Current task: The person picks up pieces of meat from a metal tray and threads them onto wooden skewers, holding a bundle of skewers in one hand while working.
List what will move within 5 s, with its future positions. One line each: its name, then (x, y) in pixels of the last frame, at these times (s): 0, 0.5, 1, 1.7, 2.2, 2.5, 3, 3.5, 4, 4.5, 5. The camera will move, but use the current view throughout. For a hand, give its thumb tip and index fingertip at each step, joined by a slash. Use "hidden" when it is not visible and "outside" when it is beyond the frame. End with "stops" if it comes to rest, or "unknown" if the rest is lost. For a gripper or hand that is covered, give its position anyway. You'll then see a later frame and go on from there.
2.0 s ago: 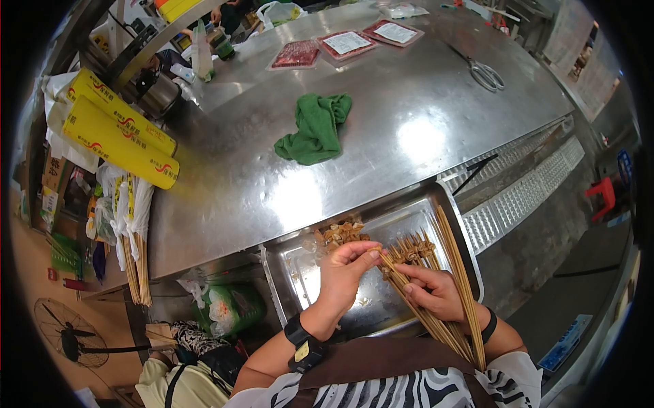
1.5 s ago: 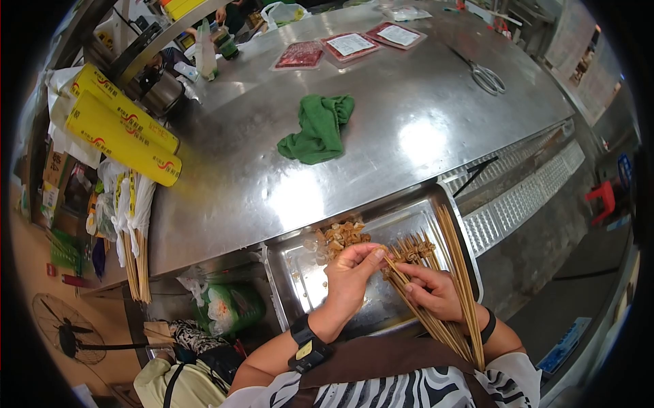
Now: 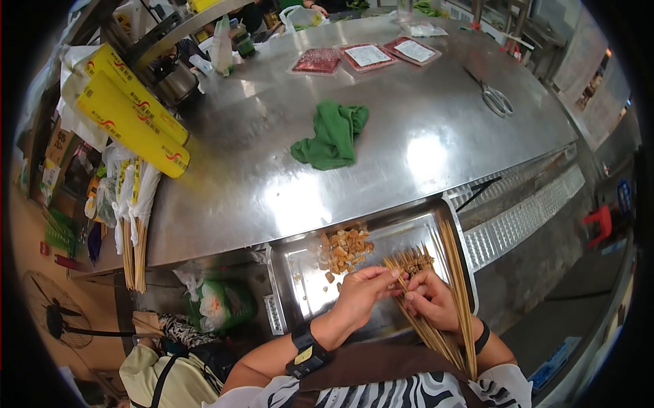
small piece of meat: hidden hidden hidden (350, 279) (352, 277) (354, 277) (368, 263) (378, 261) (383, 263) stops
left hand: (393, 271)/(399, 273) (399, 257)/(390, 239) (404, 256)/(403, 241) (332, 289)/(337, 283) (348, 284)/(350, 275) (352, 282)/(352, 275) (364, 266)/(367, 251) (367, 253)/(373, 250) (374, 250)/(378, 247) (375, 252)/(379, 247) (381, 255)/(381, 249)
right hand: (410, 298)/(412, 289) (403, 317)/(395, 309) (413, 294)/(401, 287) (409, 301)/(399, 274) (407, 303)/(398, 277) (407, 304)/(399, 277) (408, 304)/(399, 279) (408, 303)/(397, 278) (408, 304)/(398, 279) (409, 298)/(399, 273) (409, 298)/(400, 274)

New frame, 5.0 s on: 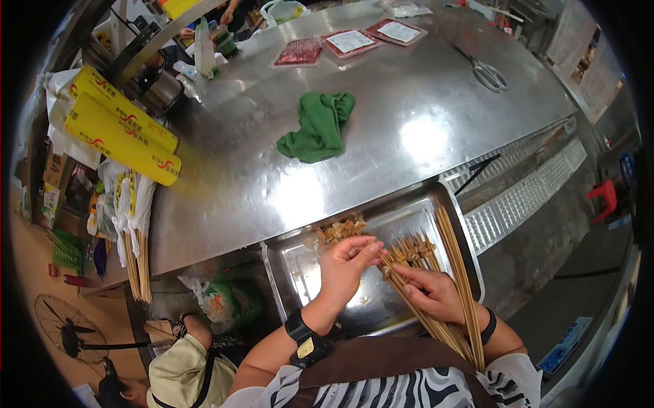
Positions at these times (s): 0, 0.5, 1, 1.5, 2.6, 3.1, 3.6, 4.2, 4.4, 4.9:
small piece of meat: (380, 251) (385, 253) (390, 253) (382, 252) (388, 253) (402, 269) (394, 261) hidden hidden hidden
left hand: (375, 246)/(376, 240) (380, 251)/(382, 244) (382, 253)/(387, 246) (374, 247)/(380, 237) (377, 247)/(389, 245) (390, 262)/(401, 261) (390, 260)/(392, 260) (429, 239)/(427, 233) (415, 247)/(413, 241) (387, 261)/(384, 246)
right hand: (408, 290)/(397, 265) (409, 290)/(401, 268) (411, 291)/(401, 264) (412, 289)/(402, 265) (411, 289)/(402, 267) (412, 293)/(414, 283) (411, 297)/(405, 283) (400, 307)/(391, 301) (401, 305)/(390, 299) (409, 287)/(399, 270)

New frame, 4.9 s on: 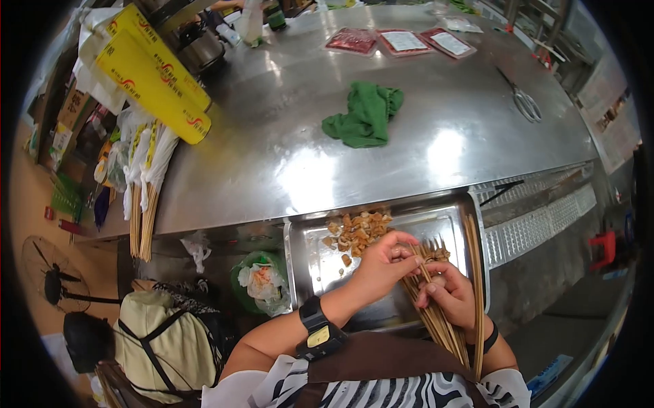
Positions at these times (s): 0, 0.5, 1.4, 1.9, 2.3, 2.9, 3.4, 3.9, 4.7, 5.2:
bundle of wooden skewers with meat: (436, 306) (433, 297) (442, 304) (440, 304) (441, 303) (441, 304) (440, 304) (443, 308) (451, 307) (449, 308)
small piece of meat: hidden (335, 238) (397, 237) (404, 239) (404, 242) (409, 246) (411, 252) (418, 260) (423, 260) hidden
left hand: (417, 258)/(416, 242) (334, 247)/(335, 237) (393, 240)/(396, 229) (401, 242)/(402, 232) (400, 246)/(404, 236) (408, 248)/(409, 241) (403, 242)/(408, 240) (410, 249)/(416, 249) (418, 255)/(417, 250) (459, 245)/(453, 237)
right hand: (432, 287)/(425, 268) (430, 287)/(426, 258) (427, 291)/(422, 264) (426, 290)/(422, 264) (427, 288)/(423, 262) (428, 288)/(424, 262) (427, 290)/(421, 263) (429, 290)/(428, 270) (428, 306)/(421, 292) (420, 305)/(412, 296)

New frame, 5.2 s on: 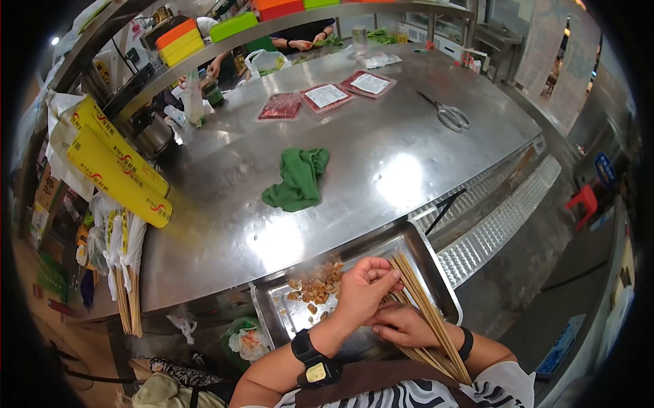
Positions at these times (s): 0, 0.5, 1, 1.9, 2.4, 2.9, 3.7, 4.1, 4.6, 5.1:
bundle of wooden skewers with meat: (407, 326) (400, 329) (390, 322) (392, 320) (391, 319) (393, 323) stops
small piece of meat: hidden hidden (307, 307) (311, 308) (312, 305) (336, 285) (349, 280) stops
left hand: (396, 272)/(391, 267) (366, 295)/(362, 281) (297, 292)/(297, 290) (308, 307)/(308, 303) (313, 308)/(310, 305) (330, 287)/(335, 278) (347, 284)/(346, 275) stops
right hand: (378, 331)/(369, 325) (387, 313)/(374, 311) (386, 315)/(374, 295) stops

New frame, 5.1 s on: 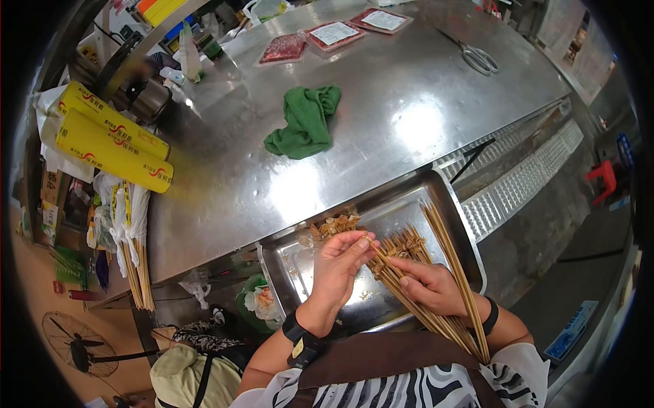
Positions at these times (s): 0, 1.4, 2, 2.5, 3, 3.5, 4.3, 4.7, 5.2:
bundle of wooden skewers with meat: (417, 291) (421, 287) (419, 292) (422, 293) (423, 295) (421, 294) (431, 296) (436, 298) (436, 291)
small piece of meat: (369, 240) (379, 243) (373, 242) (380, 248) (392, 257) (387, 253) hidden hidden hidden
left hand: (363, 242)/(364, 235) (374, 245)/(376, 236) (364, 239)/(372, 233) (371, 240)/(382, 239) (383, 251)/(390, 252) (383, 251)/(389, 254) (431, 226)/(429, 218) (422, 230)/(415, 215) (401, 252)/(391, 220)
right hand: (405, 283)/(391, 260) (407, 277)/(394, 250) (406, 280)/(391, 252) (407, 278)/(402, 263) (408, 278)/(407, 268) (410, 279)/(406, 261) (400, 301)/(391, 297) (399, 301)/(388, 296) (408, 301)/(394, 295)

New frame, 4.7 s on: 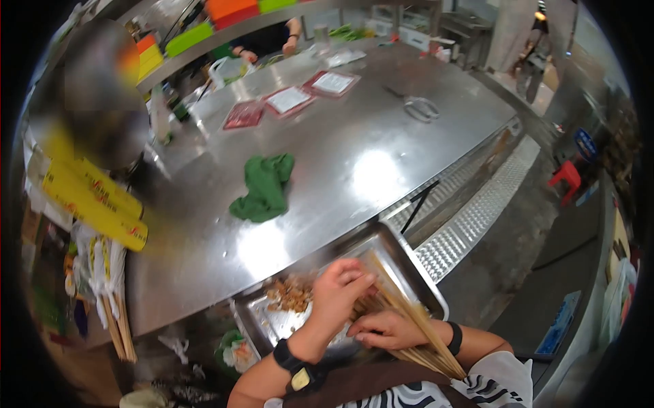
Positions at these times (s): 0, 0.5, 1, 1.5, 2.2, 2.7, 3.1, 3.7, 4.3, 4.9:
bundle of wooden skewers with meat: (393, 331) (392, 326) (402, 329) (401, 330) (396, 326) (400, 325) (397, 324) (370, 323) stops
left hand: (369, 277)/(362, 265) (351, 297)/(339, 272) (340, 301)/(332, 282) (383, 291)/(393, 268) (296, 315)/(293, 299) (302, 318)/(299, 308) (301, 315)/(299, 306) (268, 311)/(266, 303) (275, 317)/(267, 307) (273, 310)/(270, 303)
right hand: (360, 338)/(350, 336) (366, 336)/(354, 333) (384, 328)/(359, 321) (367, 326)/(362, 331) (368, 319)/(349, 299) stops

